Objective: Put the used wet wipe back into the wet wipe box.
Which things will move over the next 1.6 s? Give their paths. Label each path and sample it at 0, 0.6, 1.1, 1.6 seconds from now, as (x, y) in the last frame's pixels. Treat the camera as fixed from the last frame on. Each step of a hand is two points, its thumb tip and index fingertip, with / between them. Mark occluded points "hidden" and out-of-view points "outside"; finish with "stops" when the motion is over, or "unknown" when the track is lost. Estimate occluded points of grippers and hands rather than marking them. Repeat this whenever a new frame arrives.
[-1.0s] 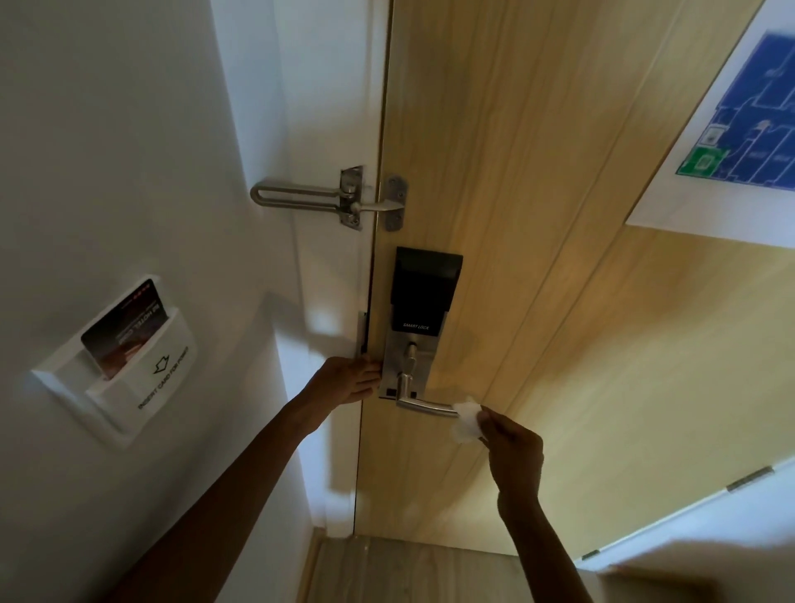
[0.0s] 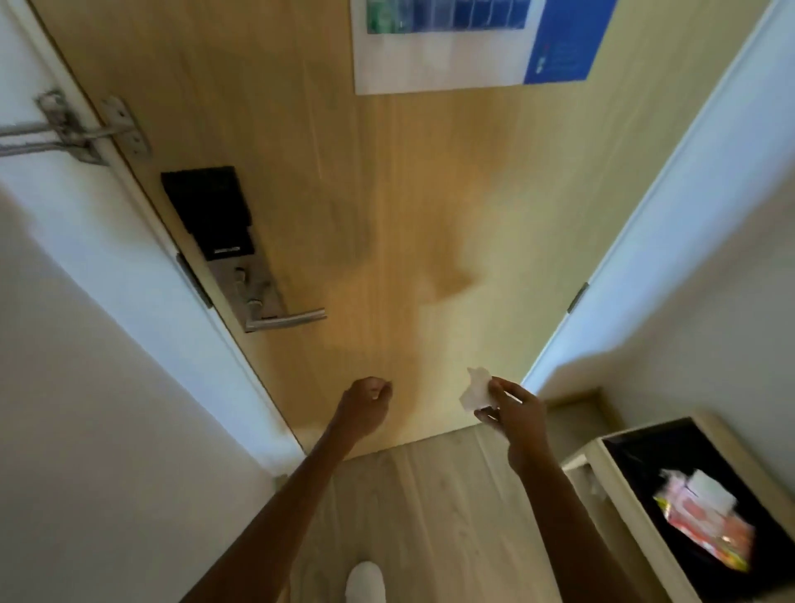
white wet wipe: (477, 390) outside outside outside
left hand: (391, 387)/(390, 394) (704, 520)/(687, 512) outside/(789, 492) outside
right hand: (490, 386)/(484, 382) outside outside outside

